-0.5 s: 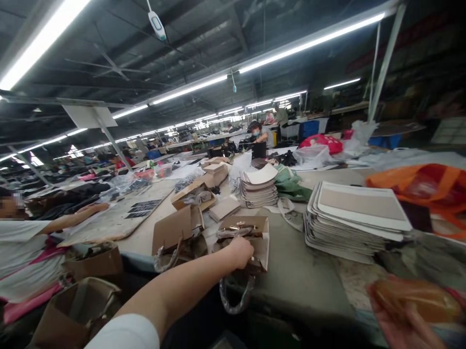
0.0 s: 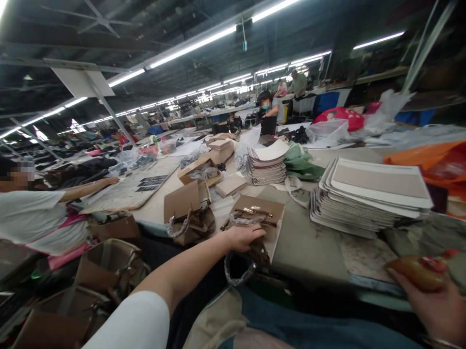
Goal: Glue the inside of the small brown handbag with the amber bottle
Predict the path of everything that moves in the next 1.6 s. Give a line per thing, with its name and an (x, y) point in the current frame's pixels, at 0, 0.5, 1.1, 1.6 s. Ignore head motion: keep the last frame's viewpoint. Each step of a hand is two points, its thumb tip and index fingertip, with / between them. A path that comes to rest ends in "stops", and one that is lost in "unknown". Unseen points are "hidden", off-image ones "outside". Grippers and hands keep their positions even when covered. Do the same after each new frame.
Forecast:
left hand: (249, 247)/(265, 235) (252, 243)/(257, 226) (247, 261)/(244, 240) (244, 252)/(248, 252)

